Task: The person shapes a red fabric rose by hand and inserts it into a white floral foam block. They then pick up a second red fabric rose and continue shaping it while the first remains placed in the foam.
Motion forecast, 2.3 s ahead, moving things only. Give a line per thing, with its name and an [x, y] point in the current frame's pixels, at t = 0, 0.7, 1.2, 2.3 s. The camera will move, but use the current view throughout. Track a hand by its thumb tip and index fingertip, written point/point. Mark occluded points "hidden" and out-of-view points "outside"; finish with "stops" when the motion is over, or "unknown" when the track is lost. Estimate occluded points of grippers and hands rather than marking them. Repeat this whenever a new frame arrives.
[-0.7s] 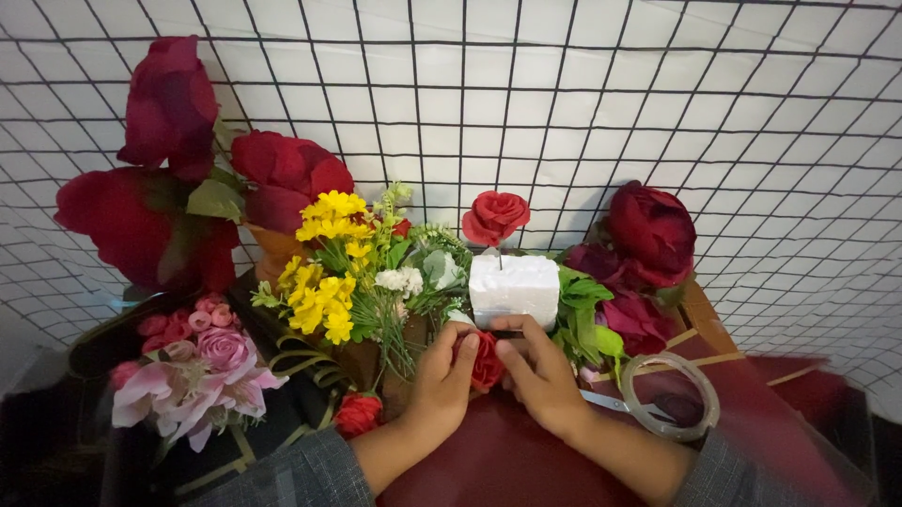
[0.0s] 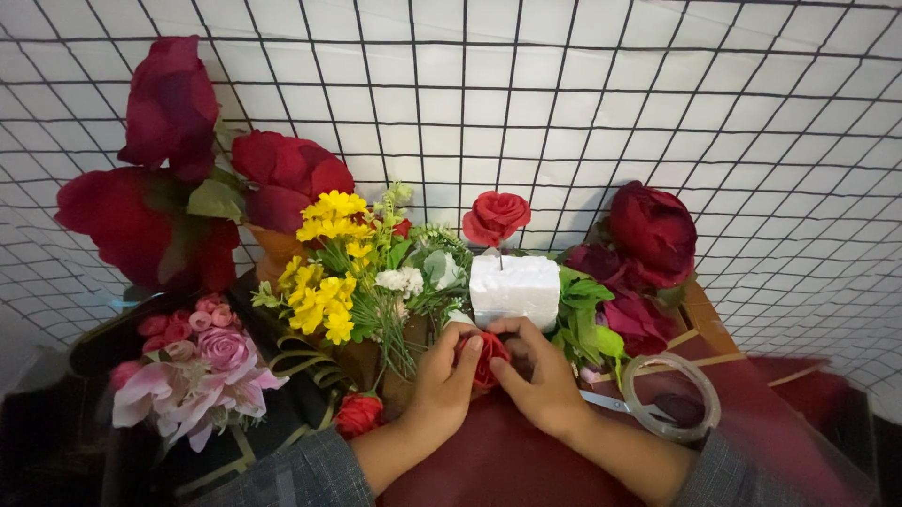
left hand: [476, 339]/[481, 345] [470, 364]/[485, 344] [478, 346]/[487, 347] [470, 367]/[482, 344]
right hand: [493, 358]/[489, 334] [499, 347]/[495, 354] [497, 348]/[496, 354] [488, 357]/[489, 349]

